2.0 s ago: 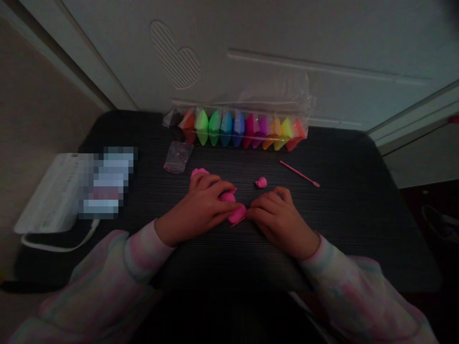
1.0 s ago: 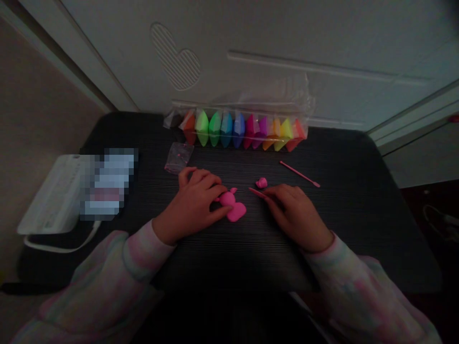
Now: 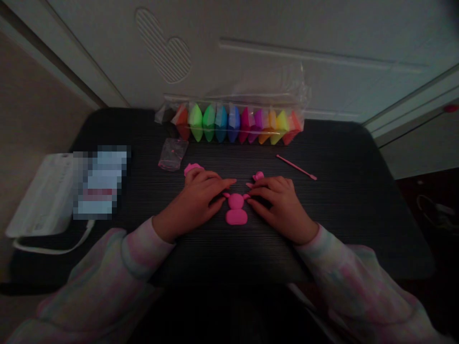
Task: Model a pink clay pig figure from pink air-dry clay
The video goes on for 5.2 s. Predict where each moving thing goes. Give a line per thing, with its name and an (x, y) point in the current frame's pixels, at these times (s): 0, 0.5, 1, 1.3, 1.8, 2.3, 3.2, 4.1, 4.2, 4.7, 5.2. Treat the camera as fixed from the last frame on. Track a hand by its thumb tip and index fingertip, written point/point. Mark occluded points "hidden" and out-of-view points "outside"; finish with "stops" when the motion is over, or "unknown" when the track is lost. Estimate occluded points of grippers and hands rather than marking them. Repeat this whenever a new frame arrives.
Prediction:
pink plastic clay knife: (251, 186) (251, 186) (251, 186) (251, 186) (251, 186) (251, 186) (251, 186) (260, 194) (258, 197) (285, 175) hidden
large pink clay lump: (194, 169) (194, 169) (194, 169) (194, 169) (194, 169) (194, 169) (194, 169) (200, 172) (200, 173) (202, 173) (202, 176)
left hand: (223, 198)/(234, 184) (226, 197)/(226, 195) (226, 198)/(226, 196) (227, 198)/(227, 196) (225, 198)/(227, 191) (223, 200)/(235, 198) (225, 203)/(239, 198) (205, 176)/(206, 161) (207, 176)/(207, 164) (209, 177)/(211, 161) (233, 222)/(225, 211)
right hand: (249, 201)/(247, 195) (248, 200)/(247, 197) (248, 200)/(246, 197) (247, 199)/(246, 197) (248, 201)/(245, 190) (252, 207)/(238, 199) (250, 211)/(237, 203) (269, 198)/(268, 197) (268, 199)/(267, 199) (293, 177)/(290, 177) (256, 184)/(259, 168)

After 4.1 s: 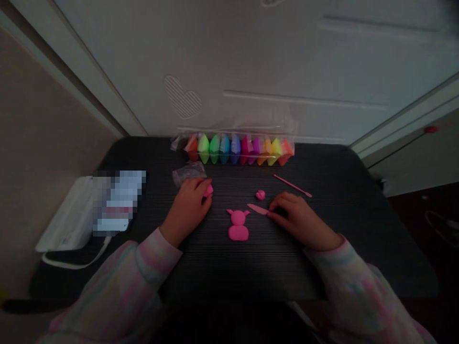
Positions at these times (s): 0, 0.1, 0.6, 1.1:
pink plastic clay knife: (261, 210) (260, 214) (286, 194) hidden
left hand: (211, 194)/(212, 181) (213, 195)/(213, 184) (215, 195)/(216, 181) (237, 237)/(230, 226)
right hand: (269, 214)/(268, 213) (269, 216)/(268, 216) (289, 194)/(287, 195) (257, 201)/(259, 187)

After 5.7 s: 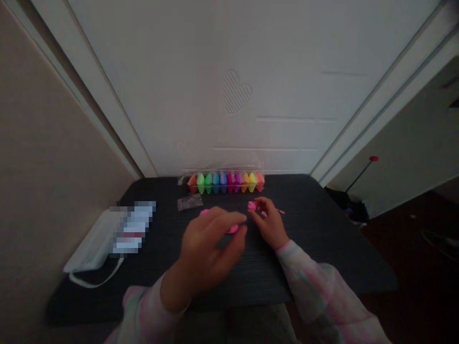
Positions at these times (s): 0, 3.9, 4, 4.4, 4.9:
small pink clay piece: (252, 206) (246, 204) (243, 205) (233, 223) (226, 224)
right hand: (249, 211)/(251, 200) (247, 200)/(244, 208) (245, 201)/(243, 209) (233, 216)/(236, 220) (225, 231)/(225, 222)

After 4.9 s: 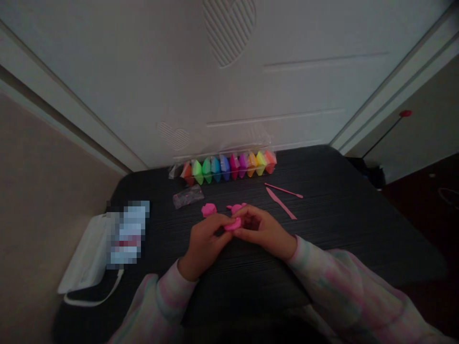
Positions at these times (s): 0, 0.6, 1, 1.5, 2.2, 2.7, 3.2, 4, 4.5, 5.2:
pink plastic clay knife: (280, 203) (280, 203) (280, 203) (280, 203) (280, 203) (280, 203) (280, 203) (276, 200) (273, 226) (262, 248)
small pink clay piece: (233, 225) (246, 233) (244, 244) (267, 242) (264, 239) (262, 237) (262, 257) (253, 239) (255, 241) (255, 243)
left hand: (233, 228)/(236, 224) (248, 238)/(246, 235) (230, 227)/(234, 227) (240, 229)/(245, 224) (232, 221)/(236, 219) (230, 221)/(235, 219) (254, 249)/(262, 236) (253, 245)/(253, 241) (251, 250)/(247, 249) (253, 250)/(248, 250)
right hand: (233, 236)/(232, 222) (247, 238)/(247, 236) (246, 251)/(247, 247) (272, 245)/(268, 227) (260, 285)/(252, 241) (262, 285)/(254, 242) (285, 241)/(277, 222) (280, 206)/(280, 205) (281, 237)/(277, 230) (271, 265)/(261, 249)

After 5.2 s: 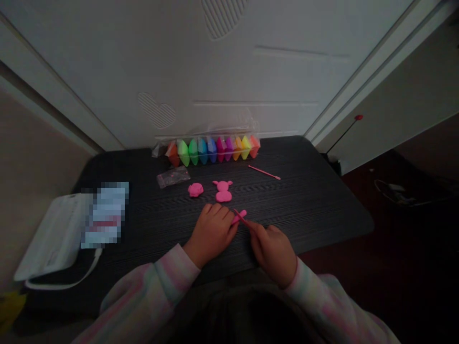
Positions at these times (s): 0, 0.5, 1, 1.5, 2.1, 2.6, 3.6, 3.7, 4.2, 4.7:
pink plastic clay knife: (245, 221) (243, 221) (242, 222) (242, 223) (242, 222) (262, 198) (259, 196) (259, 195) (259, 183) (259, 183)
small pink clay piece: (240, 217) (239, 217) (240, 216) (239, 215) (236, 211) (237, 210) (263, 199) (265, 198) (253, 206) (249, 196)
short pink clay roll: hidden hidden hidden hidden hidden (228, 216) (226, 211) (227, 211) (200, 207) (184, 207)
left hand: (237, 223)/(233, 224) (237, 223)/(233, 224) (238, 223)/(233, 224) (237, 223)/(233, 224) (235, 224)/(233, 225) (230, 219)/(231, 219) (228, 213)/(234, 204) (229, 213)/(235, 207) (199, 211)/(206, 204) (182, 210)/(191, 204)
right hand: (253, 233)/(244, 222) (252, 235)/(244, 223) (252, 236)/(243, 227) (253, 236)/(244, 226) (253, 235)/(244, 227) (270, 205)/(266, 203) (262, 203)/(259, 194) (265, 202)/(261, 193) (254, 209)/(248, 204) (250, 199)/(245, 197)

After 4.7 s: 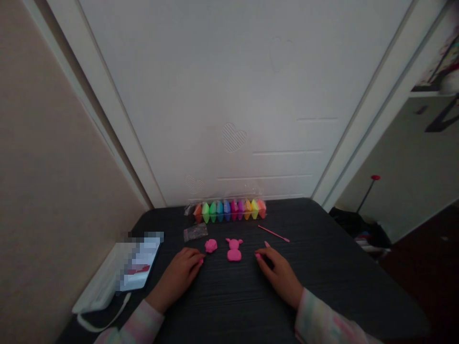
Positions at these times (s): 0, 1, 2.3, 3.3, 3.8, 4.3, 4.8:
small pink clay piece: (258, 256) (242, 262) (242, 251) (240, 255) (241, 256) stops
left hand: (200, 263)/(208, 258) (243, 262)/(244, 267) (241, 258)/(242, 250) (241, 261)/(242, 257) stops
right hand: (258, 259)/(255, 257) (240, 266)/(236, 258) (243, 256)/(237, 248) (245, 258)/(240, 254) (246, 258)/(240, 256) (248, 257)/(242, 254) (253, 241)/(250, 245)

